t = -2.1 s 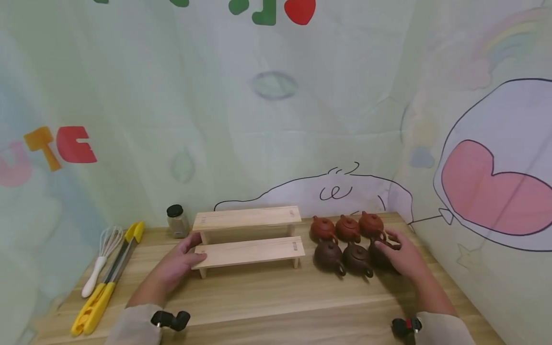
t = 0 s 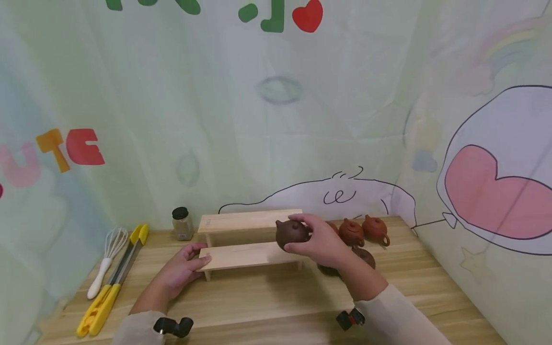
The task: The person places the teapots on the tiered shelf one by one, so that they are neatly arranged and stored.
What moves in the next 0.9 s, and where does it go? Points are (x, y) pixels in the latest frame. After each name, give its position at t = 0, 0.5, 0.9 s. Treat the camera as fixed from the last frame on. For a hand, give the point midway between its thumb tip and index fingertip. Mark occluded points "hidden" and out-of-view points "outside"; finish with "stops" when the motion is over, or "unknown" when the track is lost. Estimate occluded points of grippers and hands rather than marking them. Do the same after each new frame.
dark brown clay teapot: (292, 235) (242, 216) (228, 211)
right hand: (276, 230) (228, 212) (215, 207)

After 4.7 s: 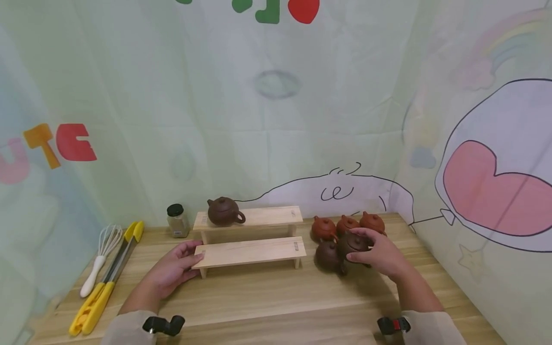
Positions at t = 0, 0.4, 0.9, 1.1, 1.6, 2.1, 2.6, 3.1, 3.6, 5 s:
dark brown clay teapot: (353, 247) (321, 246) (280, 222) (267, 214) (254, 208) stops
right hand: (336, 241) (305, 240) (264, 219) (251, 211) (240, 204) (242, 204) (256, 209) (277, 234) (310, 233) (317, 252)

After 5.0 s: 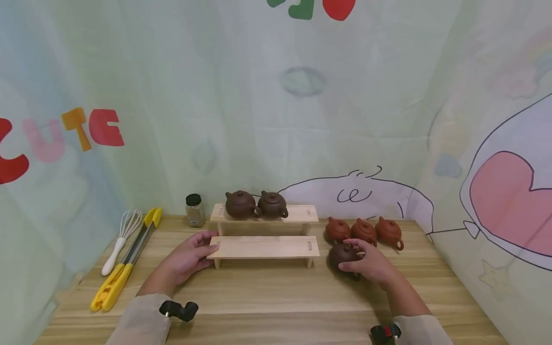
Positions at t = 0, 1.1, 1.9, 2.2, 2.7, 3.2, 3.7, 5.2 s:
dark brown clay teapot: (343, 257) (334, 235) (302, 206) stops
right hand: (330, 253) (320, 231) (289, 201) (290, 201) (301, 201) (357, 215) (381, 223) (377, 225)

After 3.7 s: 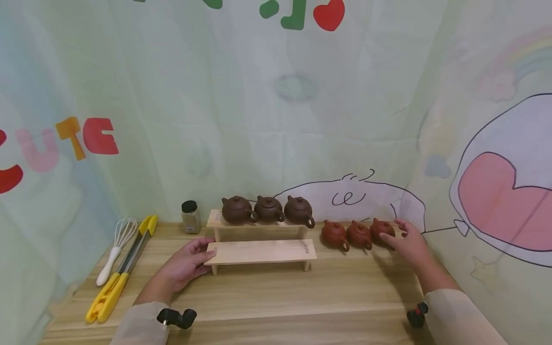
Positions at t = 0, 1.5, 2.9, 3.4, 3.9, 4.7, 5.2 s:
red clay teapot: (383, 232) (386, 232) (261, 257) (237, 245) stops
right hand: (375, 224) (371, 226) (249, 252) (225, 240) (221, 241) (274, 249) (321, 243)

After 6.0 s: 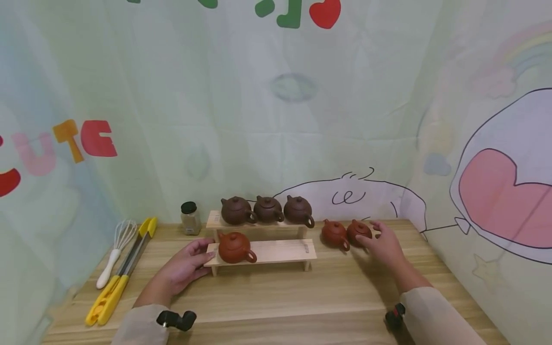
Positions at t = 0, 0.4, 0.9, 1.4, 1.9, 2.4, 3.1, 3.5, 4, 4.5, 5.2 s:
red clay teapot: (359, 233) (360, 231) (359, 231) (365, 232) (346, 247) (309, 254) (274, 246) (267, 245) stops
right hand: (351, 227) (347, 229) (347, 229) (352, 228) (333, 241) (298, 250) (263, 241) (255, 241) (258, 240) (289, 244) (331, 233)

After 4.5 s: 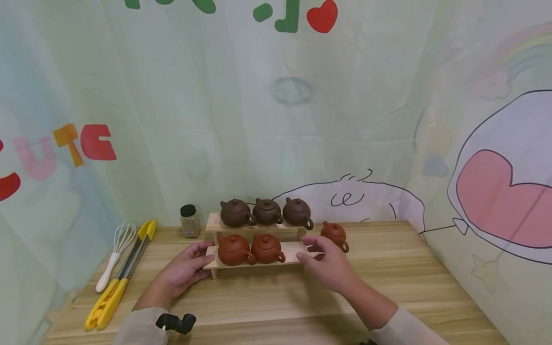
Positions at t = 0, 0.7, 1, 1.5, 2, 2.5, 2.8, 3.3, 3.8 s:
red clay teapot: (334, 235) (334, 235) (333, 235) (333, 233) (335, 234) (338, 240) (331, 246) (309, 249) (300, 246)
right hand: (288, 246) (330, 235) (329, 231) (323, 228) (323, 231) (324, 237) (318, 241) (297, 245) (287, 243)

